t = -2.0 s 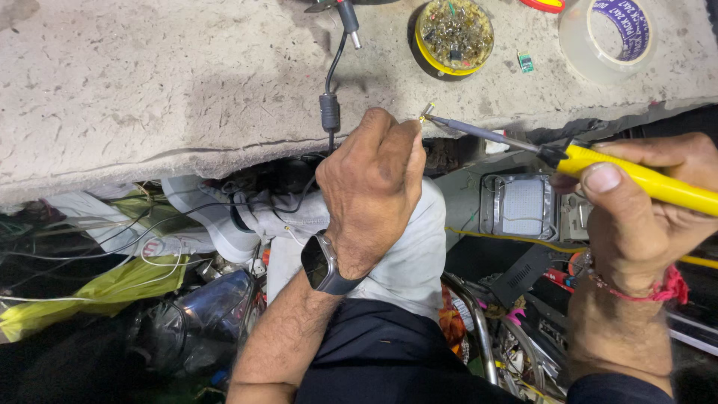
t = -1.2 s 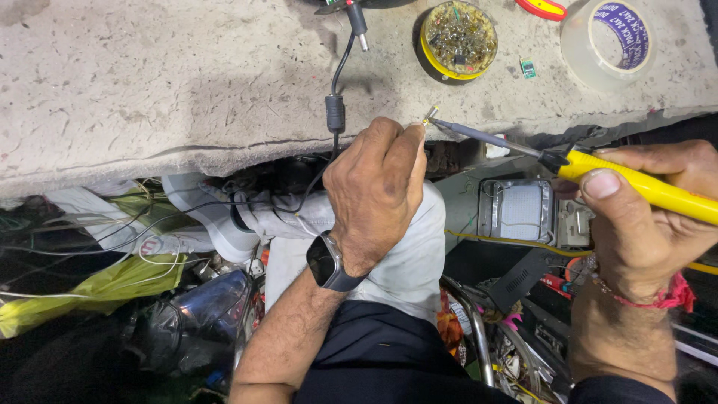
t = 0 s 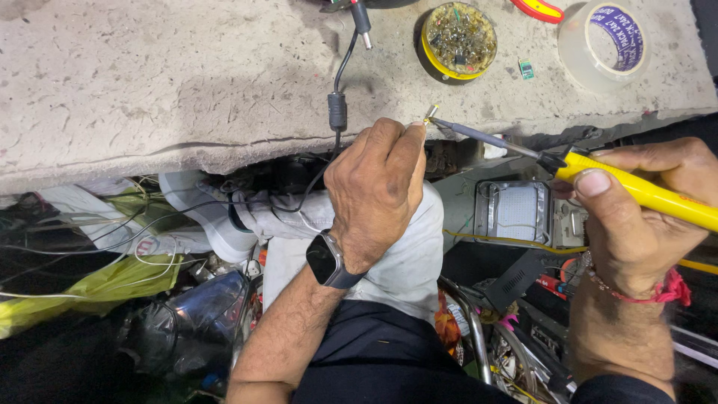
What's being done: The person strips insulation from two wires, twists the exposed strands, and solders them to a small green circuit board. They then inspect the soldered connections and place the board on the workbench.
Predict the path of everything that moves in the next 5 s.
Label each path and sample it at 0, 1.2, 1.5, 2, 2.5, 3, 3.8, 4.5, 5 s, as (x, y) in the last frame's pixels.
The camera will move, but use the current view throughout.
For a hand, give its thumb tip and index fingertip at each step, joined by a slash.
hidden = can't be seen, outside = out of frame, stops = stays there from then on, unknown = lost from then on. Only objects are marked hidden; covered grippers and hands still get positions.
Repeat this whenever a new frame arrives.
yellow soldering iron: (601, 174) (605, 159) (600, 164) (593, 165) (585, 166) (603, 184) (614, 196) (582, 205) (585, 200)
white cable: (425, 125) (423, 123) (418, 127) (414, 126) (411, 128) (415, 131) (420, 134) stops
left hand: (422, 149)/(421, 130) (422, 141)/(419, 129) (421, 138)/(415, 101) (407, 132)/(425, 93) (410, 144)/(421, 101) (420, 144)/(423, 95) (420, 151)/(419, 99) (420, 151)/(424, 98) (424, 156)/(424, 99)
right hand: (595, 169)/(615, 172) (595, 156)/(616, 163) (586, 153)/(609, 158) (572, 152)/(596, 161) (568, 161)/(592, 163) (598, 186)/(609, 183) (625, 209)/(634, 199) (568, 191)/(584, 187) (571, 185)/(592, 190)

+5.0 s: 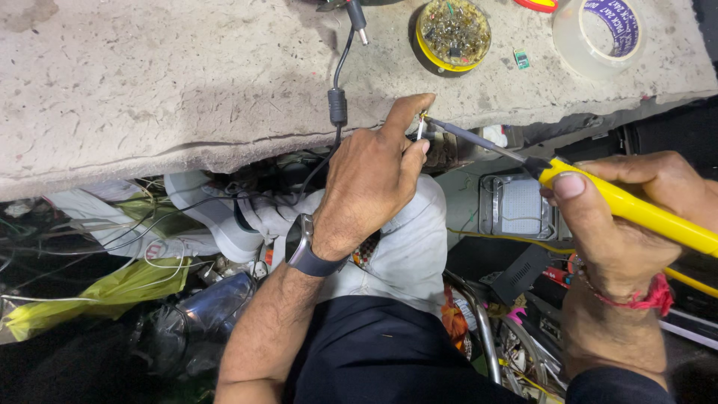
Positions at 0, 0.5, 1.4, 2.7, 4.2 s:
yellow soldering iron: (586, 186) (583, 181) (585, 187) (629, 211) (625, 135)
white cable: (421, 130) (422, 131) (421, 132) (423, 151) (396, 183)
left hand: (424, 150)/(422, 93) (426, 151)/(424, 94) (423, 153)/(422, 91) (422, 172)/(409, 72) (389, 191)/(393, 188)
right hand: (571, 172)/(592, 177) (559, 181)/(583, 176) (558, 189)/(581, 189) (651, 226)/(647, 213) (624, 106)/(620, 113)

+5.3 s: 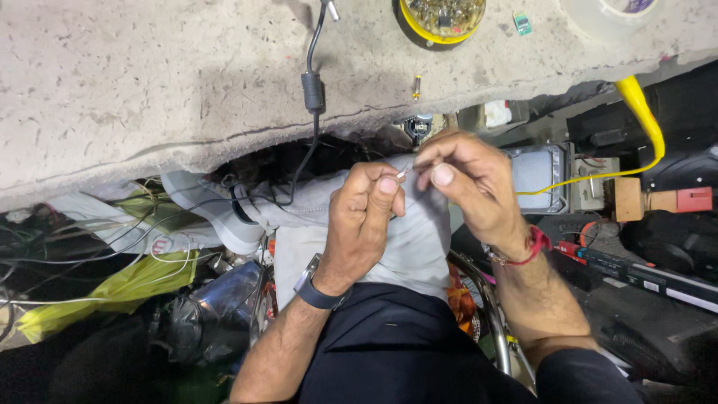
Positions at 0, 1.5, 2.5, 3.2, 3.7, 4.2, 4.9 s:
white cable: (402, 174) (406, 135) (423, 132) (402, 177) (387, 176) (370, 211) (412, 208)
small green circuit board: (522, 24) (506, 39) (446, 79) stops
red and yellow wire cutters: hidden hidden hidden hidden (505, 334) (443, 246) (429, 239)
left hand: (391, 180)/(400, 179) (403, 144)/(400, 130) (413, 142)/(408, 130) (392, 191)/(401, 172) (381, 183)/(390, 176) (399, 202)/(400, 189) (408, 217)/(406, 203)
right hand: (430, 162)/(421, 154) (513, 46)/(526, 44) (478, 93)/(485, 79) unknown

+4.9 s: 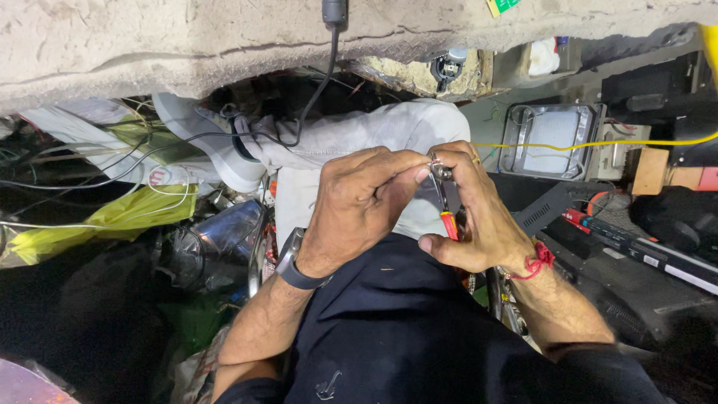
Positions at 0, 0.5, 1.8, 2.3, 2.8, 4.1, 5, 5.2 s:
white cable: (430, 164) (427, 168) (468, 154) (413, 122) (419, 148) (415, 169) (351, 141) (378, 151)
red and yellow wire cutters: (443, 200) (442, 198) (531, 148) (442, 215) (401, 210) (408, 219) (518, 211) hidden
left hand: (424, 174)/(425, 158) (419, 176)/(422, 165) (417, 129)/(432, 139) (365, 176)/(380, 169) (369, 186)/(377, 176) (402, 227)/(383, 200) (328, 182)/(333, 183) (335, 189)/(341, 186)
right hand: (426, 243)/(430, 159) (428, 228)/(428, 191) (555, 179)/(503, 138) (426, 249)/(419, 196) (396, 249)/(381, 187) (414, 260)/(388, 211) (486, 206)/(512, 148) unknown

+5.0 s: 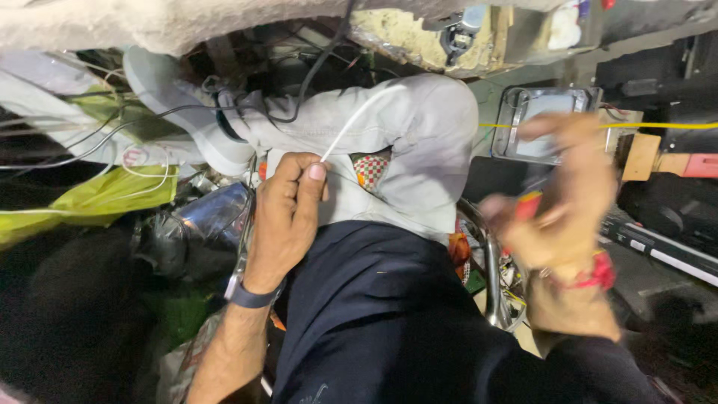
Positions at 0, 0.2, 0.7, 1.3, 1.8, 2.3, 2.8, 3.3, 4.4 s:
white cable: (350, 121) (380, 133) (379, 222) (399, 299) (283, 229) (256, 216) (215, 161) (172, 182) (217, 182)
thin pink wire with metal plug: hidden hidden hidden hidden (328, 258) (304, 230) (293, 221) (285, 214) (327, 219)
left hand: (325, 166)/(329, 167) (333, 174)/(338, 170) (375, 232)/(372, 231) (299, 320)/(303, 312) (166, 179)/(188, 174) (94, 194)/(125, 200) (203, 169)/(237, 158) (168, 195)/(194, 194) (136, 150)/(152, 163)

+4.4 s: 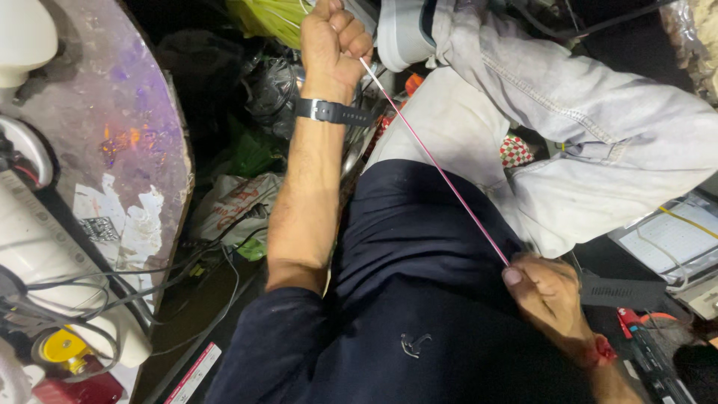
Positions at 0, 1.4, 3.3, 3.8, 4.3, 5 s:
white cable: (363, 63) (237, 65) hidden hidden hidden hidden
red and yellow wire cutters: hidden hidden hidden outside (692, 202) (662, 200)
thin pink wire with metal plug: (438, 166) (515, 181) outside outside outside (710, 138)
left hand: outside/(328, 2) (230, 89)/(232, 92) outside outside outside outside
right hand: (511, 270)/(510, 274) (591, 270)/(577, 253) unknown

